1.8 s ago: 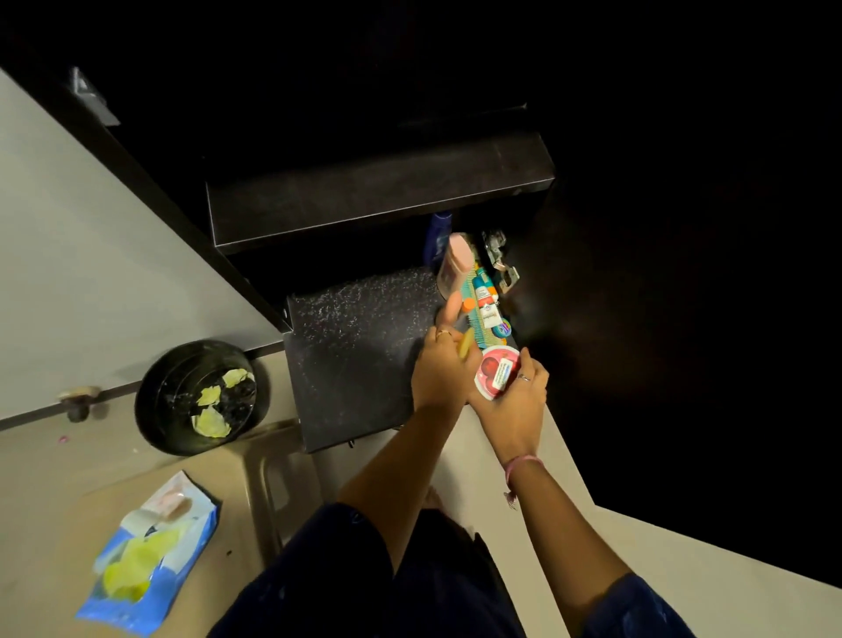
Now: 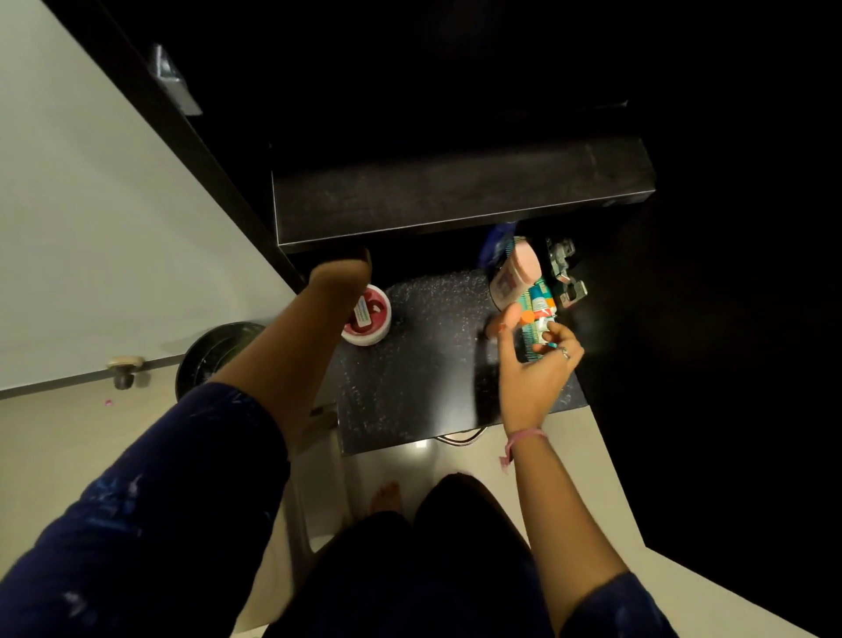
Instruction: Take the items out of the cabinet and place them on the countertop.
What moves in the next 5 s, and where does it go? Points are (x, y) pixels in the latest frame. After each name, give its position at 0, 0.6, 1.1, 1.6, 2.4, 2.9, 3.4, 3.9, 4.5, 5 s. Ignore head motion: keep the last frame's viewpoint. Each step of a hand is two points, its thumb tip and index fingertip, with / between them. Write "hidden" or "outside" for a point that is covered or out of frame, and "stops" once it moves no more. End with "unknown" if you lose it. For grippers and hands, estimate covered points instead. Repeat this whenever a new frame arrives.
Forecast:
pink lotion bottle: (516, 272) (529, 264) (501, 264) (332, 371) (345, 354) stops
peach cosmetic tube: (507, 320) (512, 322) (499, 326) (412, 333) (378, 355) stops
small orange-capped bottle: (528, 317) hidden hidden hidden (388, 336) stops
dark blue bottle: (496, 245) (496, 245) (496, 245) (496, 245) (496, 245) (496, 245) (496, 245) (500, 236) (511, 271) (363, 414)
small white tube with teal cap: (543, 310) (543, 310) (543, 310) (543, 310) (543, 310) (543, 310) (543, 310) (541, 305) (503, 332) (470, 355)
left hand: (379, 273)/(363, 265) (554, 284)/(522, 242) (517, 284)/(490, 236) (355, 392)/(317, 334) (365, 377)/(334, 324) (367, 380)/(344, 329) (424, 430)/(410, 415) (515, 243)/(487, 239) (526, 282)/(510, 267) (378, 425)/(358, 399)
right hand: (512, 319)/(546, 320) (494, 322)/(518, 306) (486, 332)/(497, 315) (406, 346)/(414, 324) (363, 369)/(379, 327) (369, 374)/(387, 321) (444, 358)/(456, 308) (528, 346)/(551, 312) (547, 321)/(550, 289) (466, 372)/(467, 366)

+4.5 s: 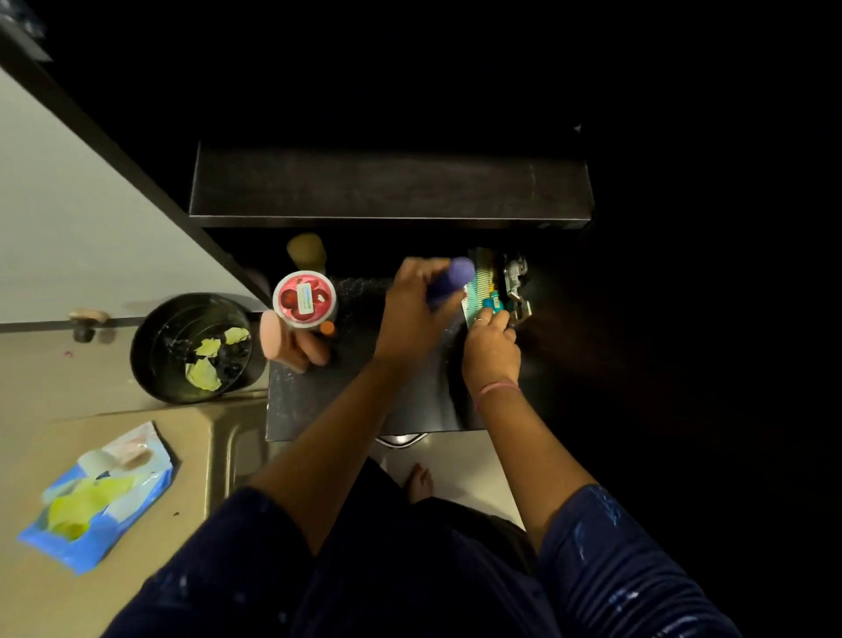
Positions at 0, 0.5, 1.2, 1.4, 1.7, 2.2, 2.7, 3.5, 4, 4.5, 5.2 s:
dark blue bottle: (450, 280) (271, 402) (259, 391) stops
small white tube with teal cap: (442, 341) (403, 360) (323, 404) stops
small round blue jar: (499, 361) (499, 361) (499, 361) (466, 367) (415, 377) (322, 394) (308, 386) stops
teal and floral combs: (483, 287) (483, 287) (483, 287) (483, 287) (483, 287) (483, 287) (483, 287) (476, 293) (481, 292) (466, 307) (379, 348)
white ointment tube with red mark: (459, 297) (459, 297) (459, 297) (459, 297) (459, 297) (459, 297) (459, 297) (458, 296) (469, 293) (450, 309) (359, 328)
teal and orange lip balm tube: (494, 309) (494, 309) (494, 309) (494, 309) (494, 309) (494, 309) (494, 309) (492, 306) (493, 310) (465, 341) (398, 349)
left hand: (459, 293)/(448, 275) (282, 416)/(261, 387) (278, 409)/(251, 384) (281, 408)/(249, 380) (285, 418)/(246, 389) (284, 445)/(250, 423) (339, 457)/(331, 449) (471, 320)/(468, 322) (484, 321)/(483, 325) (449, 346)/(455, 338) (350, 353)/(356, 347)
right hand: (488, 336)/(497, 305) (396, 375)/(396, 370) (355, 407)/(360, 391) (463, 385)/(477, 351) (484, 374)/(494, 348) (311, 404)/(314, 375) (425, 378)/(434, 360) (485, 333)/(491, 310) (493, 335)/(498, 313) (453, 346)/(472, 326) (380, 359)/(384, 350)

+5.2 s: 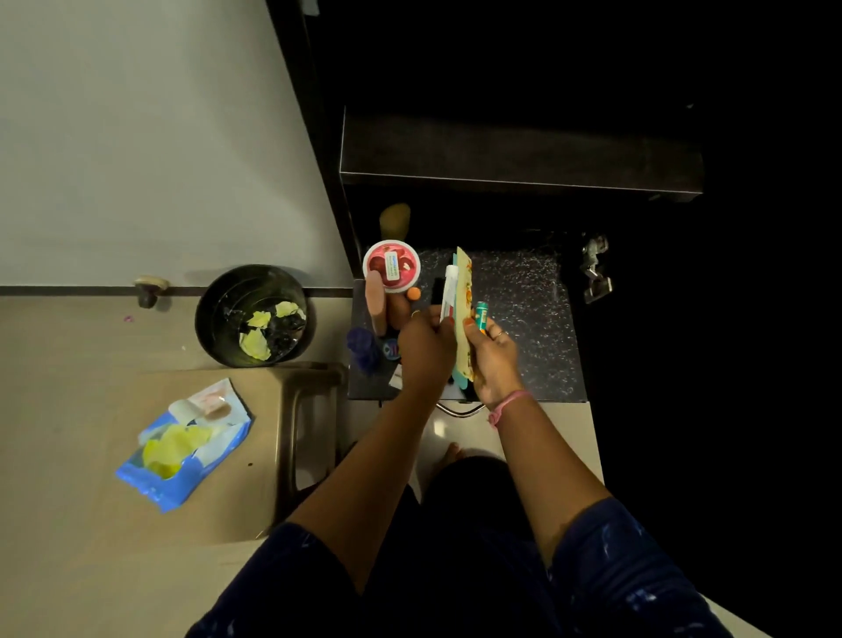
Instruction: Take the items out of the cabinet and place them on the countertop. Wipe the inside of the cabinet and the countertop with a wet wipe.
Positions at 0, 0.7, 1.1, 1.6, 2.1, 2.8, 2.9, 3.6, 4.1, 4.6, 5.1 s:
teal and floral combs: (463, 316) (433, 302) (437, 312) stops
white ointment tube with red mark: (449, 295) (432, 339) (434, 333) (431, 331) (426, 331) (425, 339) (427, 340) (426, 352) stops
teal and orange lip balm tube: (482, 317) (450, 308) (484, 283) (458, 254) (426, 269) (423, 276) stops
yellow wet wipe: hidden hidden hidden hidden hidden hidden hidden hidden hidden (143, 459) (161, 456)
left hand: (443, 316)/(445, 312) (433, 361)/(429, 351) (442, 359)/(435, 347) (436, 352)/(428, 336) (435, 353)/(422, 332) (434, 367)/(425, 344) (434, 372)/(427, 350) (370, 435)/(368, 427) (226, 505)/(228, 493) (132, 490)/(140, 476) (129, 484)/(140, 474)
right hand: (464, 326)/(464, 319) (436, 314)/(438, 302) (472, 284)/(467, 290) (443, 265)/(446, 258) (423, 279)/(427, 274) (441, 302)/(436, 293) (445, 309)/(439, 301) (422, 380)/(418, 371) (295, 462)/(282, 465) (136, 465)/(153, 441) (173, 446)/(180, 443)

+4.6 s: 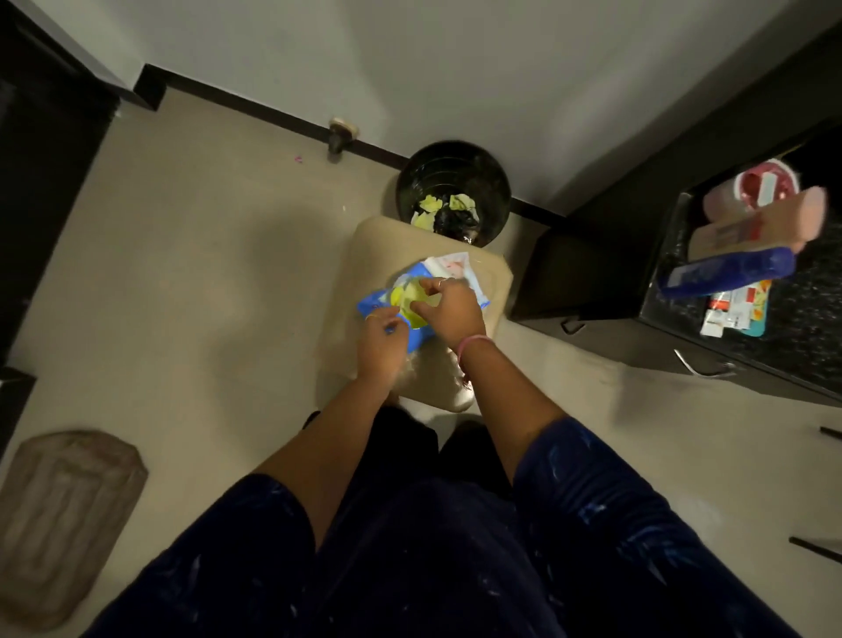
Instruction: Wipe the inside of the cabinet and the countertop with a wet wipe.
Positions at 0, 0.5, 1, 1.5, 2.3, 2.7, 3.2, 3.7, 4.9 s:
yellow wet wipe: (413, 301) (411, 305) (432, 288) (552, 330) outside outside outside outside outside
left hand: (401, 327)/(403, 316) (384, 319)/(390, 314) (406, 283)/(413, 283) (539, 319)/(538, 321) outside outside outside (806, 269)/outside outside
right hand: (413, 304)/(420, 287) (430, 300)/(426, 299) (446, 282)/(439, 289) (580, 326)/(575, 311) outside outside outside outside outside

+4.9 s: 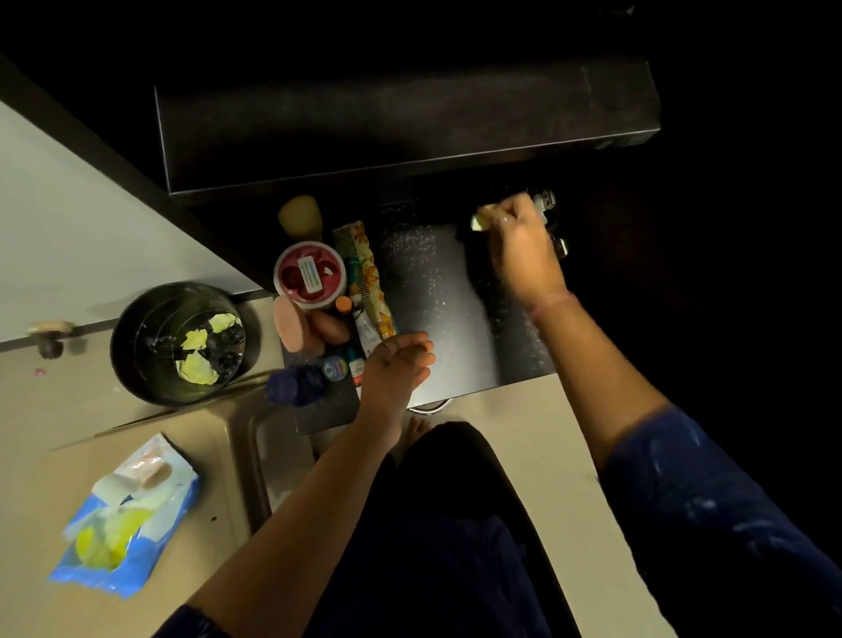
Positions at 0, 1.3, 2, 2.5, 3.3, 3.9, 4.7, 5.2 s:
yellow wet wipe: (485, 218) (492, 220) (498, 216) (506, 255) (469, 222) (457, 384) (397, 217) (483, 417)
left hand: (432, 346)/(430, 336) (431, 332)/(434, 320) (439, 336)/(447, 327) (441, 330)/(446, 318) (429, 356)/(437, 347) (409, 361)/(416, 352) (410, 369)/(412, 360) (398, 365)/(397, 355)
right hand: (491, 225)/(483, 218) (506, 236)/(495, 223) (496, 246)/(492, 228) (506, 286)/(501, 272) (485, 237)/(473, 222) (476, 399)/(455, 387) (397, 218)/(392, 203) (497, 434)/(473, 429)

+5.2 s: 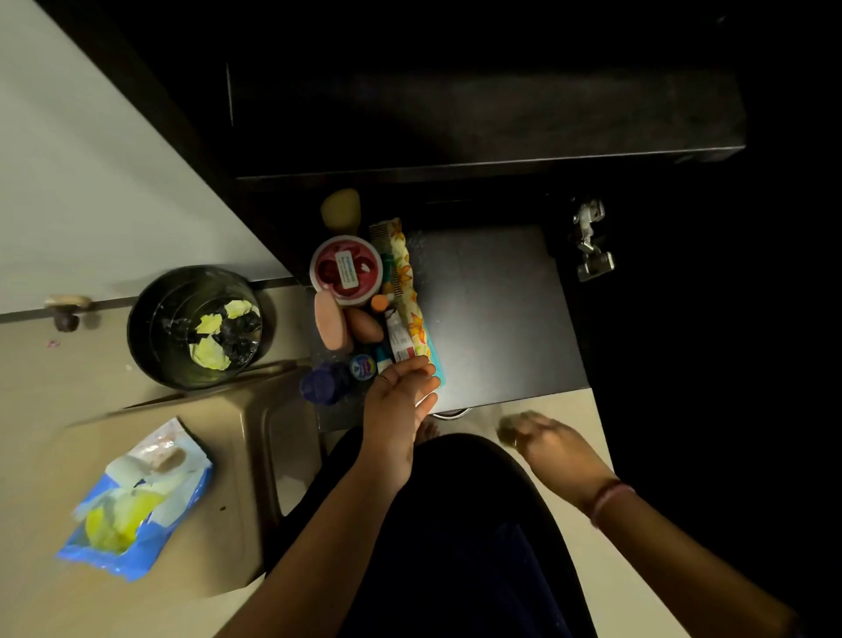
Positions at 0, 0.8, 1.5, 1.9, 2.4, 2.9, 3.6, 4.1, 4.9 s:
yellow wet wipe: (510, 429) (437, 275) (485, 249) (429, 207) (537, 199) (545, 251) (579, 412) (523, 209) (555, 385)
left hand: (433, 370)/(434, 359) (430, 370)/(432, 359) (437, 375)/(443, 368) (432, 375)/(437, 366) (440, 363)/(445, 356) (454, 375)/(463, 366) (458, 379)/(467, 372) (445, 381)/(453, 374) (447, 382)/(454, 373)
right hand: (525, 448)/(499, 440) (445, 280)/(447, 277) (495, 270)/(487, 255) (434, 228)/(422, 200) (532, 226)/(538, 214) (541, 286)/(552, 249) (573, 410)/(575, 422) (544, 217)/(532, 205) (569, 395)/(558, 391)

